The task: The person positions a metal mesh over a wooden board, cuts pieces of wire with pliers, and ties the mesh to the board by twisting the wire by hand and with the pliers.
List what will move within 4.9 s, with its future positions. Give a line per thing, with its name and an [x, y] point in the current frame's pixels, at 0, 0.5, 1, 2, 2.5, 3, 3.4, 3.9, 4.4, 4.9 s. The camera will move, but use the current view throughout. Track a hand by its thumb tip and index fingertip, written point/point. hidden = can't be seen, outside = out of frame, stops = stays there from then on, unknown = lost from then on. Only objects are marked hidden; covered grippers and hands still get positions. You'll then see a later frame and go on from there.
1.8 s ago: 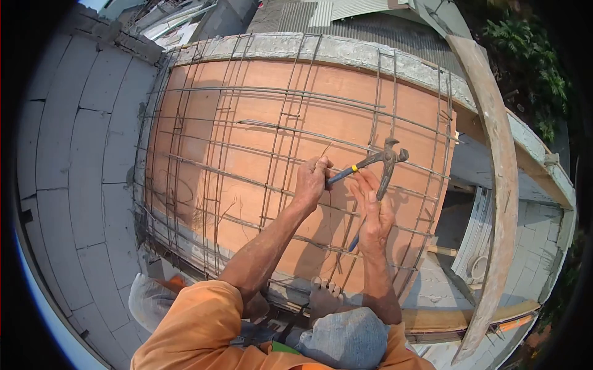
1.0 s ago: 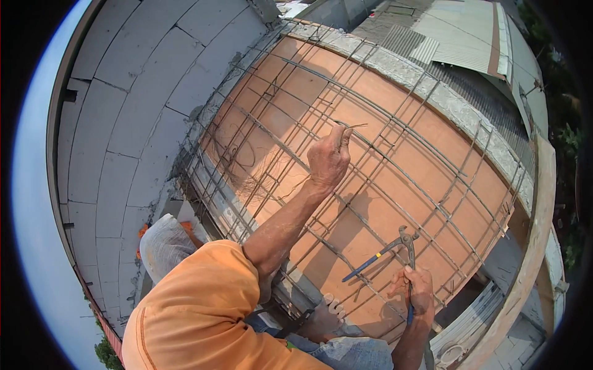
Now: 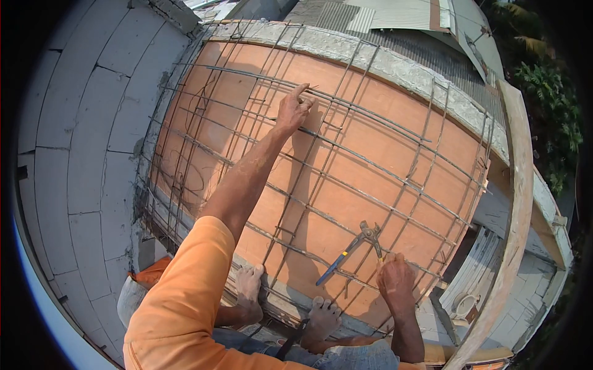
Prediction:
length of thin tie wire: [307, 91] [315, 93] [320, 89] [315, 82] [212, 91] [118, 120] [100, 114] [100, 118] [283, 121] [290, 130]
long steel rebar rod: [343, 102] [353, 106] [361, 108] [325, 91] [331, 92] [337, 94] [310, 85] [313, 86] [388, 97] [387, 103]
long steel rebar rod: [343, 105] [359, 113] [367, 113] [330, 94] [335, 95] [341, 96] [314, 88] [316, 88] [381, 116] [381, 116]
left hand: [316, 97]/[309, 85] [323, 95]/[322, 88] [324, 91]/[326, 89] [317, 88]/[314, 82] unknown
right hand: [380, 262]/[387, 260] [441, 160]/[443, 141] [436, 151]/[434, 142] [433, 144]/[432, 135] unknown

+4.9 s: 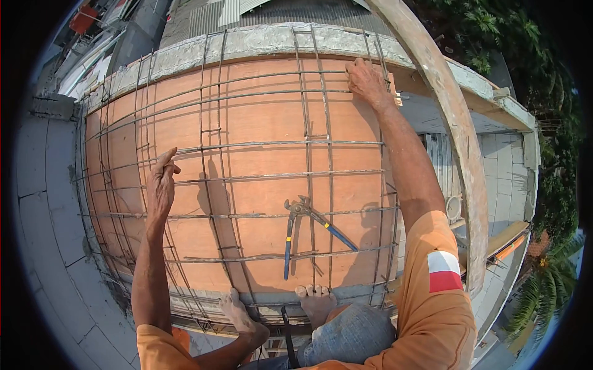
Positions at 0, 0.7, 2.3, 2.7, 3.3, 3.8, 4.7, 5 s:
length of thin tie wire: [174, 159] [109, 188] hidden hidden [104, 359] [102, 361] hidden hidden
long steel rebar rod: [250, 79] [150, 111] [154, 161] stops
long steel rebar rod: [252, 94] [252, 94] hidden [152, 186] stops
shorter steel rebar rod: hidden hidden [137, 325] [137, 325] [191, 314] [184, 315] [188, 305] [189, 316]
left hand: [170, 161]/[174, 147] [92, 187]/[96, 167] unknown
right hand: [350, 70]/[351, 66] [327, 69]/[329, 62] unknown

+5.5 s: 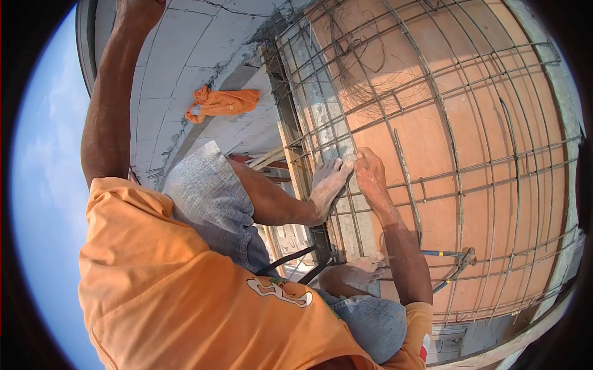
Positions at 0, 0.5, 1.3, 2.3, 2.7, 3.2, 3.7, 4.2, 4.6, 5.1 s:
length of thin tie wire: [193, 11] [167, 25] [58, 100] [117, 34] [141, 7] outside outside outside outside outside
shorter steel rebar rod: [345, 125] [366, 189] [446, 336] hidden hidden hidden outside [494, 1] outside [487, 12]
right hand: [360, 153]/[358, 153] [396, 259]/[397, 254] outside [552, 257]/[552, 248] [565, 126]/[562, 127] [547, 61]/[547, 67] [519, 44]/[521, 45] [530, 63]/[531, 62] [515, 49]/[518, 47] [515, 56]/[515, 52]

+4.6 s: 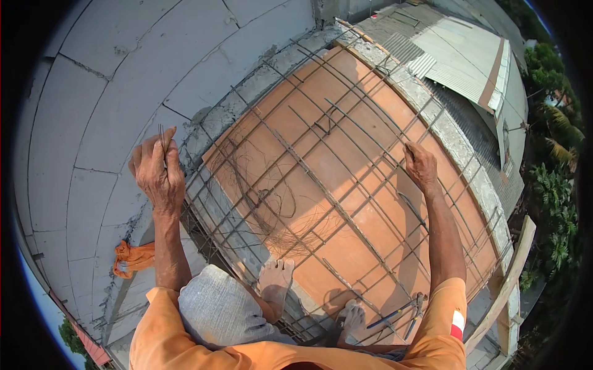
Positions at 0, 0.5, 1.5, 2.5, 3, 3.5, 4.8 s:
length of thin tie wire: [163, 143] [197, 143] [218, 150] [236, 149] [280, 151] [309, 164] [286, 150]
long steel rebar rod: [384, 111] [384, 111] [384, 111] [384, 111] [384, 111] [384, 111] [418, 156]
long steel rebar rod: [382, 123] [382, 123] [382, 123] [430, 193] [436, 192] [354, 209] [358, 219]
shorter steel rebar rod: [372, 106] [376, 117] [374, 141] [385, 134] stops
left hand: [173, 140]/[176, 129] [201, 145]/[203, 132] [220, 149]/[223, 138] [243, 148]/[251, 135] [287, 145]/[291, 132] [309, 161]/[316, 146] [289, 149]/[294, 136]
right hand: [407, 148]/[408, 143] [405, 148]/[405, 143] [398, 165]/[399, 161] [419, 179]/[419, 172] [442, 204]/[439, 196] [354, 210]/[355, 202] [449, 200]/[449, 195]

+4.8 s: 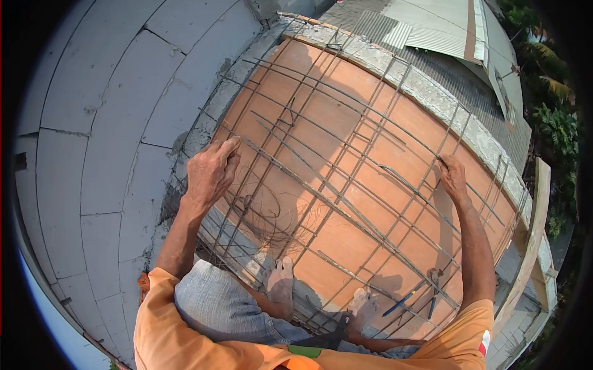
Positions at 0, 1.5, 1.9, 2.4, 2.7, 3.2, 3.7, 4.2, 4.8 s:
length of thin tie wire: [233, 154] [244, 167] [244, 168] [244, 175] [248, 173] [252, 170] [244, 167] hidden hidden
long steel rebar rod: [389, 121] [376, 118] [375, 116] [379, 117] [381, 120] [377, 119] [387, 132] stops
shorter steel rebar rod: [357, 111] [357, 111] [357, 111] [357, 111] [357, 111] [357, 111] [353, 129] [382, 153] [476, 193]
left hand: [235, 151]/[236, 138] [243, 166]/[243, 151] [245, 169]/[244, 154] [245, 174]/[247, 158] [246, 175]/[250, 158] [250, 172]/[254, 153] [247, 171]/[251, 150] [230, 143]/[232, 139] [252, 119]/[253, 114]
right hand: [440, 160]/[439, 154] [439, 167]/[438, 163] [441, 167]/[438, 162] [440, 165]/[437, 157] [418, 151]/[418, 144] [399, 139]/[399, 139] [386, 159]/[388, 158] [427, 241]/[424, 248] [493, 270]/[494, 264]

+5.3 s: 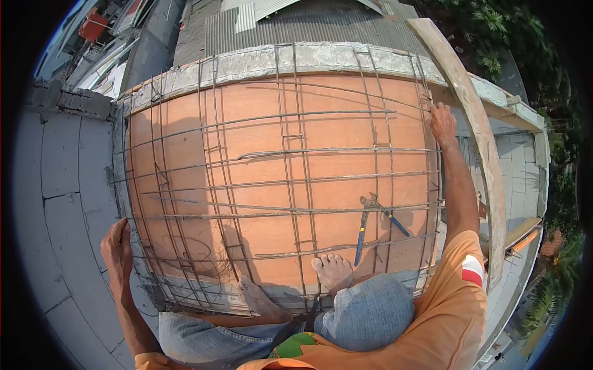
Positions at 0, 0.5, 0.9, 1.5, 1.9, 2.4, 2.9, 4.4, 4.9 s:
length of thin tie wire: hidden [139, 220] [183, 168] [206, 146] [177, 146] [155, 160] [158, 159] hidden hidden
long steel rebar rod: [255, 118] [255, 118] [255, 118] [255, 118] [255, 118] [267, 119] [269, 110] [318, 58] [304, 112]
shorter steel rebar rod: [343, 91] [329, 89] [293, 116] [223, 163] [214, 150] [207, 146] [217, 147] [143, 90] [226, 83]
left hand: [124, 222]/[125, 218] [140, 217]/[138, 211] [174, 180]/[172, 169] [205, 153]/[201, 140] [176, 153]/[175, 152] [151, 158]/[153, 157] [158, 157]/[160, 154] [132, 155]/[140, 153] [173, 139]/[179, 136]
right hand: [435, 112]/[433, 108] [422, 111]/[421, 99] [418, 110]/[412, 97] [312, 143]/[303, 127] [278, 132]/[279, 124] [280, 116]/[277, 112] [299, 110]/[291, 105] [329, 45]/[329, 47] [267, 108]/[269, 109]

